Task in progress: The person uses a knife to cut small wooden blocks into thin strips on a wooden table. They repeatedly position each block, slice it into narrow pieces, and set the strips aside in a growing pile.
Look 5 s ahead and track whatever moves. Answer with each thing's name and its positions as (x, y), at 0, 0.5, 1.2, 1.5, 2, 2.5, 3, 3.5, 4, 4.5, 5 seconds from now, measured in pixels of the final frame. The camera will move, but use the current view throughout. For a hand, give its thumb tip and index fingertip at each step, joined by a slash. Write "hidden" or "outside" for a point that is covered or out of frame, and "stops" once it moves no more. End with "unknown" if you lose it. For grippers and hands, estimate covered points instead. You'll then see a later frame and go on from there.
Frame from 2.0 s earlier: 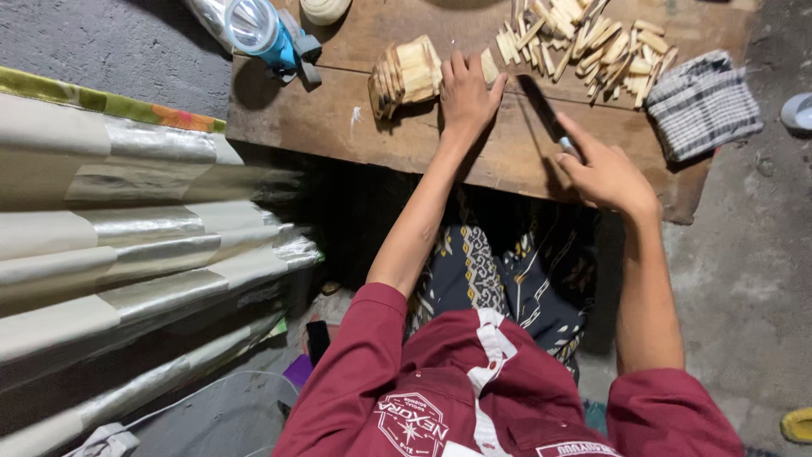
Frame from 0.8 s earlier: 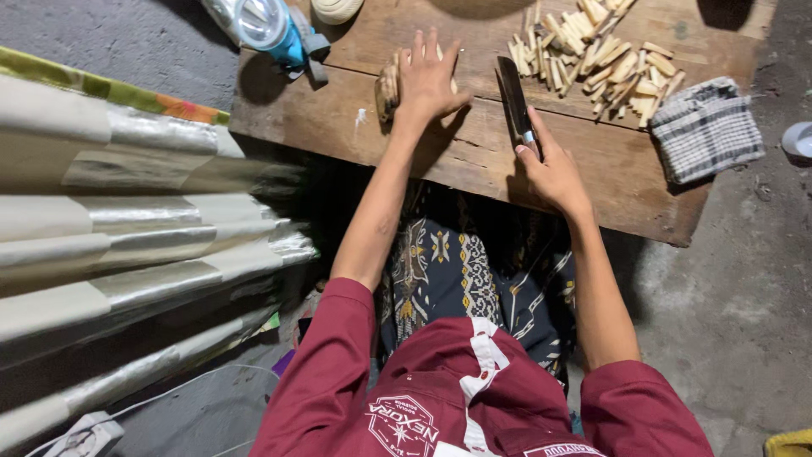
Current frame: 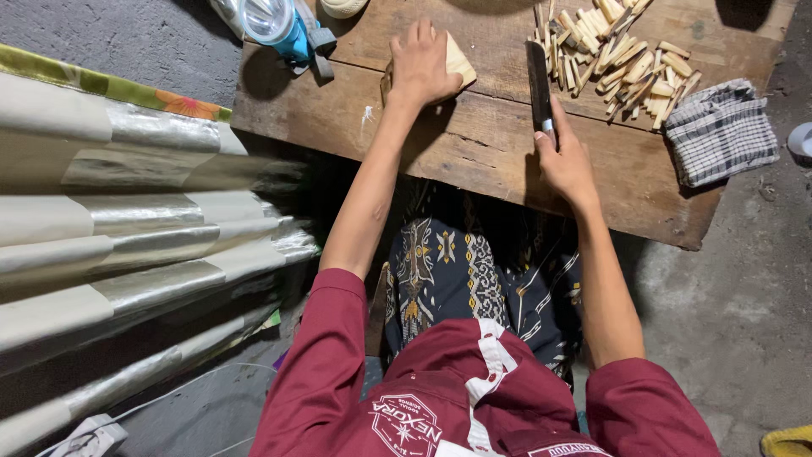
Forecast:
knife with dark blade and light blue handle: (540, 93) (538, 88) (538, 95) (538, 96) (538, 95) (521, 71) (528, 104) (525, 76) (518, 76) (533, 115) (513, 70)
pale wooden slab: (453, 62) (474, 45) (495, 54) (491, 53) (503, 55) (493, 61) stops
left hand: (450, 79)/(436, 37) (489, 51)/(472, 40) (483, 71)/(474, 27) (448, 75)/(447, 24) (503, 75)/(501, 42) (501, 77)/(496, 46) stops
right hand: (539, 138)/(555, 96) (537, 132)/(554, 91) (540, 140)/(554, 98) (539, 140)/(554, 96) (540, 140)/(555, 95) (525, 115)/(545, 109) (536, 150)/(551, 148) (531, 122)/(551, 118) (528, 122)/(545, 116) (541, 158)/(563, 152) (528, 113)/(538, 110)

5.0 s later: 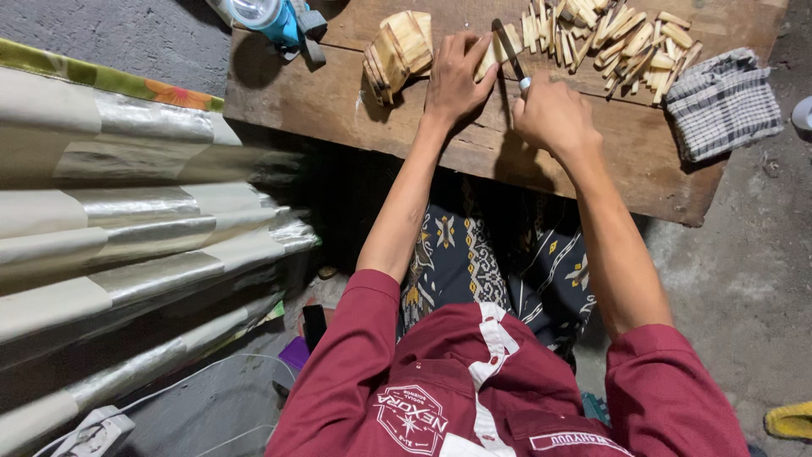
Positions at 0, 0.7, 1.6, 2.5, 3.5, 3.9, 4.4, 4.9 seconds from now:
knife with dark blade and light blue handle: (511, 57) (531, 102) (516, 86) (502, 56) (519, 106) (498, 60) (508, 85) (518, 93)
left hand: (495, 68)/(487, 34) (496, 65)/(483, 33) (492, 65)/(480, 36) (485, 72)/(473, 43) (487, 74)/(473, 45) stops
right hand: (528, 101)/(538, 98) (544, 144)/(563, 138) (526, 129)/(543, 119) (512, 99)/(531, 89) (535, 146)/(553, 140) (511, 103)/(529, 96) (521, 126)/(537, 118) (536, 134)/(554, 127)

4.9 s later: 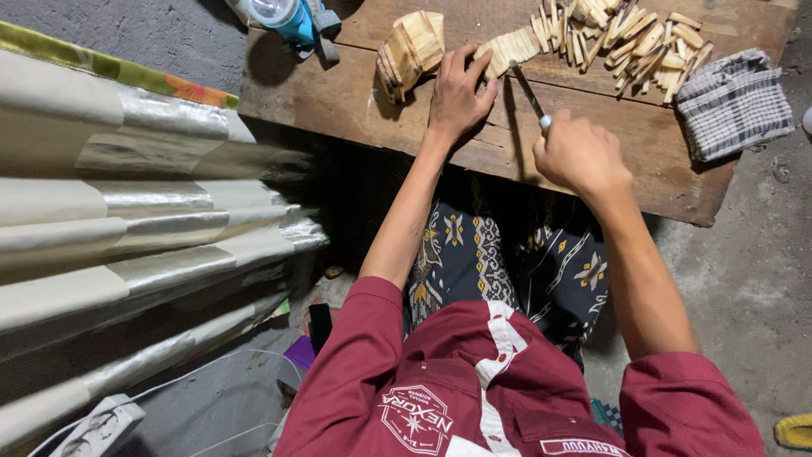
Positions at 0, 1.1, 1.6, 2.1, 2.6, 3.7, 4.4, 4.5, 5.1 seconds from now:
knife with dark blade and light blue handle: (529, 95) (520, 103) (515, 72) (503, 62) (513, 100) (501, 67) (513, 102) (515, 108) (500, 75)
right hand: (547, 136)/(565, 129) (522, 144)/(549, 141) (528, 115)/(546, 108) (516, 104)/(536, 95) (523, 137)/(542, 133) (514, 108)/(533, 99) (523, 143)/(541, 134) (525, 150)/(543, 140) (514, 115)/(532, 109)

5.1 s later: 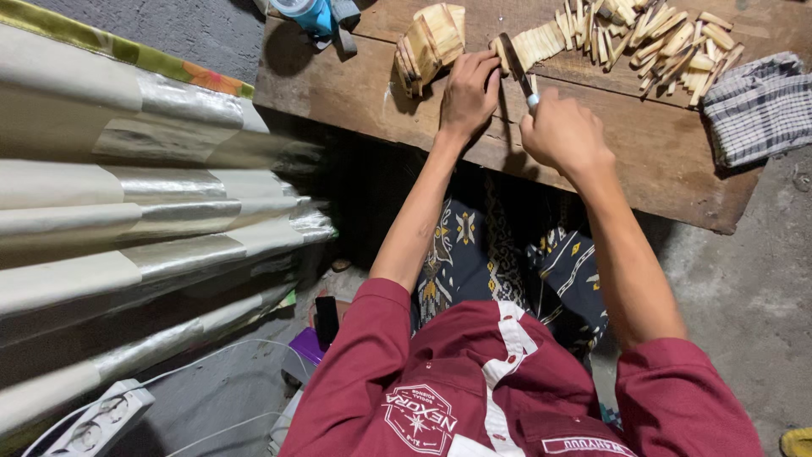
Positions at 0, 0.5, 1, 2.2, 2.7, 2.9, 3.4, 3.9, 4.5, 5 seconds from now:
knife with dark blade and light blue handle: (519, 71) (514, 64) (524, 103) (593, 100) (545, 92) (535, 81) (538, 75) (557, 68) (556, 73) (555, 75)
pale wooden slab: (532, 47) (535, 46) (531, 45) (559, 27) (541, 39) (541, 39) (531, 34) (570, 14) hidden hidden
pale wooden block: hidden hidden hidden hidden hidden hidden (448, 33) (445, 53) (459, 72) (466, 93)
pale wooden block: hidden hidden hidden hidden hidden hidden hidden hidden (403, 52) (383, 78)
left hand: (498, 70)/(499, 57) (498, 71)/(498, 58) (498, 67)/(497, 57) (560, 38)/(565, 10) (512, 11)/outside (465, 68)/(455, 2) (457, 31)/outside (461, 38)/outside (466, 66)/(464, 20) (491, 87)/(467, 39)
right hand: (532, 113)/(550, 108) (526, 105)/(542, 95) (530, 144)/(552, 136) (589, 148)/(590, 154) (546, 138)/(550, 141) (537, 122)/(541, 129) (538, 123)/(544, 123) (547, 115)/(565, 113) (550, 120)/(566, 113) (548, 121)/(563, 120)

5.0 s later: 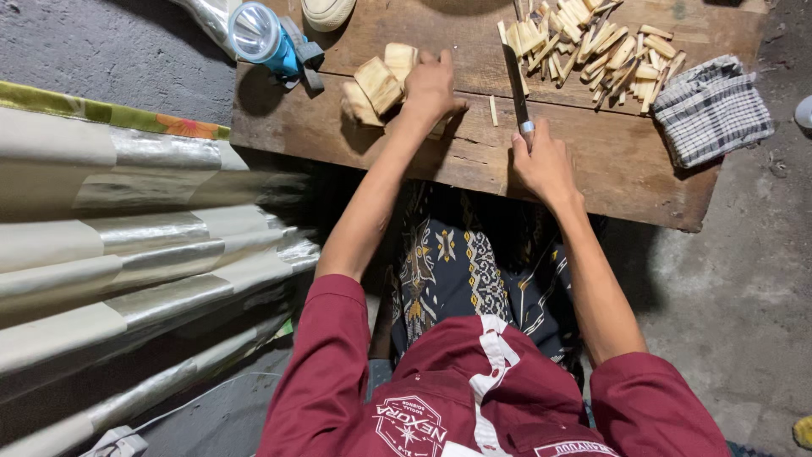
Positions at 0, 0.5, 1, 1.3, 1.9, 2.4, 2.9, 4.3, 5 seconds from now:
knife with dark blade and light blue handle: (518, 91) (519, 89) (515, 94) (514, 121) (502, 72) (491, 63) (499, 80) (494, 70) (510, 102)
pale wooden block: (439, 114) (468, 61) (480, 99) (464, 59) (475, 63) (471, 69) (474, 63) (474, 61) (460, 61)
left hand: (462, 106)/(435, 64) (462, 38)/(457, 31) (477, 125)/(489, 64) (472, 76)/(443, 52) (480, 84)/(477, 48) (480, 85)/(475, 53) (478, 82)/(474, 49) (476, 81)/(470, 47) (471, 72)/(453, 48)
right hand: (516, 136)/(531, 133) (518, 135)/(532, 134) (515, 138)/(527, 136) (523, 164)/(537, 166) (506, 113)/(517, 68) (499, 106)/(519, 97) (508, 118)/(523, 109) (506, 111)/(523, 103) (528, 142)/(545, 139)

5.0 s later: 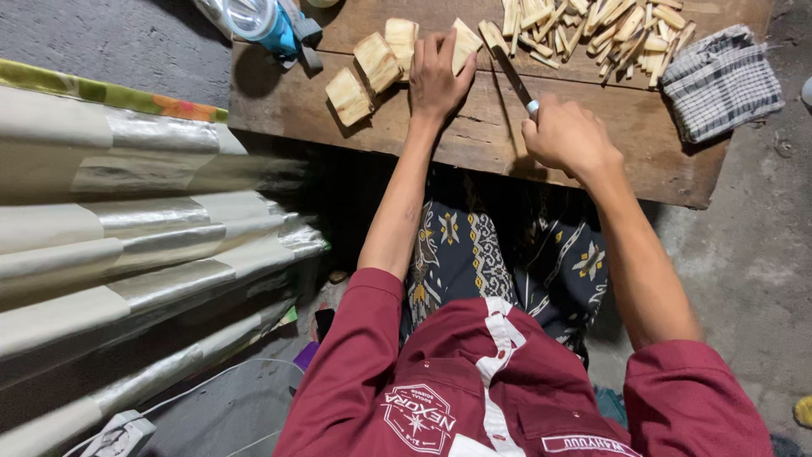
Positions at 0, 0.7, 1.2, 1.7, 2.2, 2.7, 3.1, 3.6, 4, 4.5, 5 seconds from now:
knife with dark blade and light blue handle: (515, 81) (493, 48) (503, 68) (517, 96) (506, 61) (483, 58) (499, 90) (516, 99) (493, 59) (481, 64) (504, 100)
pale wooden block: (462, 44) (474, 58) (478, 54) (463, 51) (467, 52) (466, 58) (466, 57) (458, 52) (470, 54) (469, 57) (459, 49)
left hand: (474, 56)/(455, 30) (482, 70)/(474, 39) (483, 71)/(476, 40) (474, 63)/(459, 37) (473, 68)/(462, 41) (470, 70)/(461, 44) (473, 67)/(461, 41) (463, 67)/(451, 43) (467, 74)/(460, 54) (469, 75)/(462, 51) (467, 65)/(455, 48)
right hand: (533, 121)/(550, 119) (503, 85)/(521, 78) (517, 107)/(534, 98) (535, 133)/(554, 125) (519, 103)/(540, 98) (498, 96)/(514, 86) (517, 124)/(533, 120) (533, 133)/(555, 128) (518, 96)/(531, 103) (496, 100)/(514, 90) (521, 134)/(542, 131)

